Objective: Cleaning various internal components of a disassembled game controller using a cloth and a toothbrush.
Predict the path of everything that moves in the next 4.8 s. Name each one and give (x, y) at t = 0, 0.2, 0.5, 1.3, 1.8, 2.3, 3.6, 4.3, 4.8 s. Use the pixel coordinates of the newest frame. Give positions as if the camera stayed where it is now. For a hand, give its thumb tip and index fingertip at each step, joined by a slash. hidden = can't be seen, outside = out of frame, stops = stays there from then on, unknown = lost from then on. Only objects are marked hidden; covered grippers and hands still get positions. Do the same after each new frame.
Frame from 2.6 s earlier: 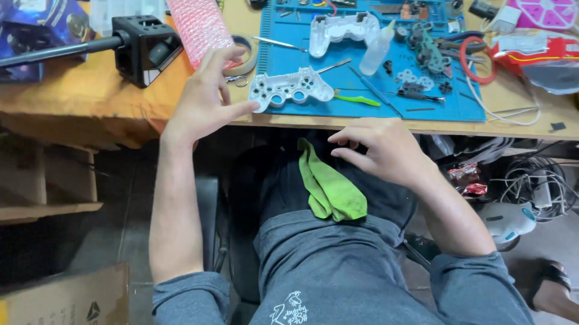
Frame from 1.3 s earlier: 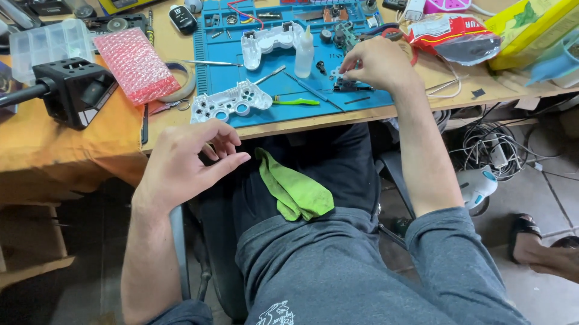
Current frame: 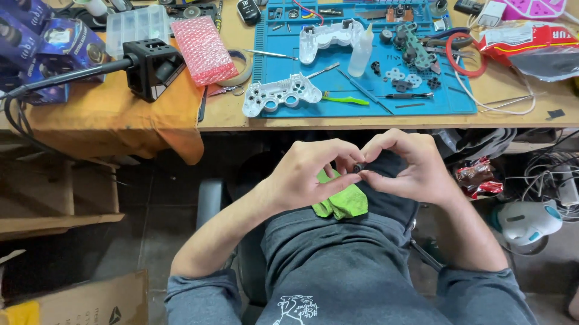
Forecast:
small black controller button: (358, 168) (358, 178) (355, 172) (330, 151) (330, 152) (336, 144) (338, 160) stops
translucent needle-tip squeeze bottle: (361, 54) (361, 54) (361, 54) (361, 54) (386, 51) (400, 97) (433, 110) stops
left hand: (360, 175)/(364, 157) (358, 177)/(365, 173) (352, 168)/(357, 167) (336, 160)/(333, 143) (336, 157)/(330, 148) (337, 149)/(340, 139) (341, 162)/(341, 148) stops
right hand: (365, 173)/(368, 159) (364, 180)/(374, 165) (358, 176)/(373, 161) (349, 61)/(375, 51) (363, 59)/(387, 47) (410, 113)/(409, 74) (448, 119)/(446, 69) stops

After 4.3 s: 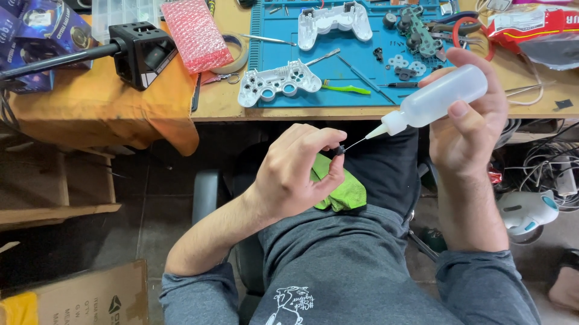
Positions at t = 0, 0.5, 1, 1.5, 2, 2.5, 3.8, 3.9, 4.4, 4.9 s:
small black controller button: (337, 150) (337, 149) (324, 139) (320, 142) (319, 142) (323, 150) hidden hidden hidden hidden
translucent needle-tip squeeze bottle: (438, 98) (436, 98) (399, 80) (368, 42) (363, 45) stops
green cleaning cloth: (342, 189) (342, 189) (342, 189) (342, 189) (342, 189) (333, 195) (333, 200) (339, 203) (345, 197) (341, 190)
left hand: (340, 153)/(340, 138) (337, 152)/(338, 137) (324, 142)/(316, 121) (319, 144)/(315, 121) (318, 144)/(318, 120) (320, 149)/(327, 124) (339, 180)/(353, 179) (341, 182)/(354, 182) (341, 166)/(355, 159) (336, 166)/(349, 164)
right hand: (453, 106)/(453, 54) (450, 108)/(449, 56) (388, 104)/(394, 65) (357, 56)/(374, 32) (320, 145)/(323, 138) (308, 148)/(306, 141) (347, 166)/(345, 160) (347, 166)/(344, 158) (355, 150)/(352, 152) (358, 153)/(350, 151)

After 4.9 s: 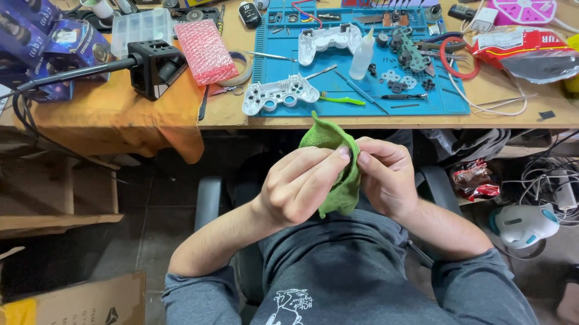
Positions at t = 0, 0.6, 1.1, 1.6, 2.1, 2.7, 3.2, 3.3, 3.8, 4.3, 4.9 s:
green cleaning cloth: (342, 173) (338, 159) (339, 168) (341, 181) (346, 185) (348, 187) (348, 187) (348, 186) (348, 188) (346, 188) (343, 185)
left hand: (337, 156)/(349, 155) (346, 178)/(356, 169) (342, 173)/(353, 166) (339, 167)/(352, 161) (345, 168)/(358, 159) (345, 170)/(360, 164) (348, 175)/(359, 173) (347, 175)/(359, 170) (349, 176)/(359, 174) (348, 171)/(356, 169) (340, 165)/(349, 165)
right hand: (358, 154)/(350, 152) (351, 168)/(352, 156) (346, 168)/(353, 161) (346, 162)/(347, 157) (361, 155)/(346, 156) (359, 155)/(343, 160) (358, 156)/(354, 158) (353, 159)/(343, 163) (358, 156)/(350, 159) (353, 158)/(350, 161) (357, 153)/(349, 150)

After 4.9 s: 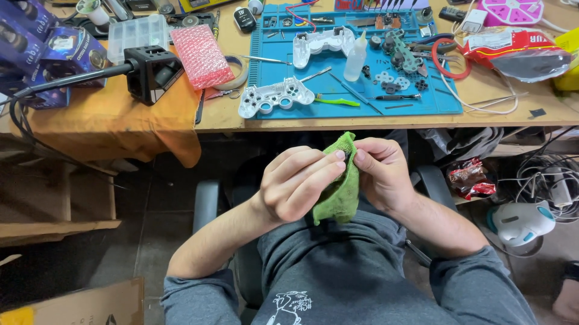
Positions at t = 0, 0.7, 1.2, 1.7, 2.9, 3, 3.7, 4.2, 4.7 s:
right hand: (353, 153)/(345, 150) (354, 144)/(345, 148) (350, 152)/(339, 152) (346, 156)/(347, 149) (343, 155)/(340, 154) (350, 154)/(344, 157) (344, 158)/(341, 158) (350, 151)/(346, 158) (345, 158)/(342, 161)

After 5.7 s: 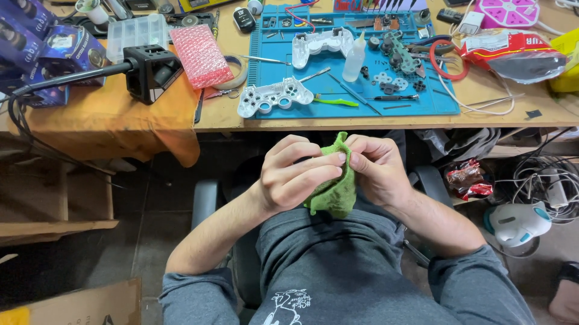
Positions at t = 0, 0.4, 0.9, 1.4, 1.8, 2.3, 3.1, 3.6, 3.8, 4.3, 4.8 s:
small black controller button: hidden hidden (346, 160) (339, 145) (342, 154) (342, 156) (338, 150) hidden hidden hidden hidden
left hand: (333, 166)/(339, 170) (332, 153)/(337, 163) (336, 155)/(339, 162) (334, 145)/(327, 141) (337, 148)/(340, 152) (342, 156)/(341, 151) (337, 151)/(334, 150) (338, 153)/(339, 150) (337, 157)/(336, 154) (339, 165)/(335, 162) (342, 174)/(337, 175)
right hand: (345, 155)/(345, 165) (344, 156)/(344, 163) (348, 149)/(345, 160) (348, 143)/(341, 147) (347, 147)/(341, 148) (349, 152)/(343, 159) (339, 155)/(341, 147) (344, 151)/(347, 152) (341, 157)/(345, 158) (343, 161)/(340, 161) (343, 179)/(348, 176)

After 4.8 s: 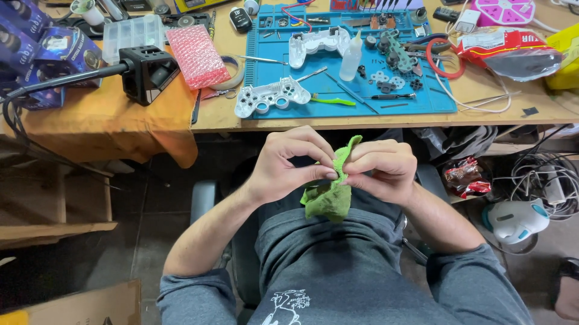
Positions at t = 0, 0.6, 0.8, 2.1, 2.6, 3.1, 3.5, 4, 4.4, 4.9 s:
small black controller button: hidden hidden hidden (333, 155) (334, 154) (334, 153) (329, 152) (320, 151) (326, 142) (331, 135)
green cleaning cloth: (331, 188) (329, 187) (329, 184) (321, 183) (321, 180) (321, 180) (316, 184) (327, 177) (302, 193) (302, 193)
left hand: (338, 172)/(333, 173) (337, 163)/(333, 162) (335, 164)/(331, 162) (331, 153)/(329, 153) (335, 150)/(333, 146) (334, 156)/(335, 147) (332, 154)/(331, 147) (322, 148)/(322, 147) (297, 120)/(301, 119) (336, 152)/(333, 127)
right hand: (339, 177)/(345, 174) (340, 163)/(337, 160) (337, 165)/(335, 162) (334, 156)/(339, 155) (342, 146)/(349, 150) (350, 150)/(358, 144) (342, 156)/(352, 149) (342, 156)/(349, 148) (325, 163)/(321, 155) (333, 145)/(331, 141)

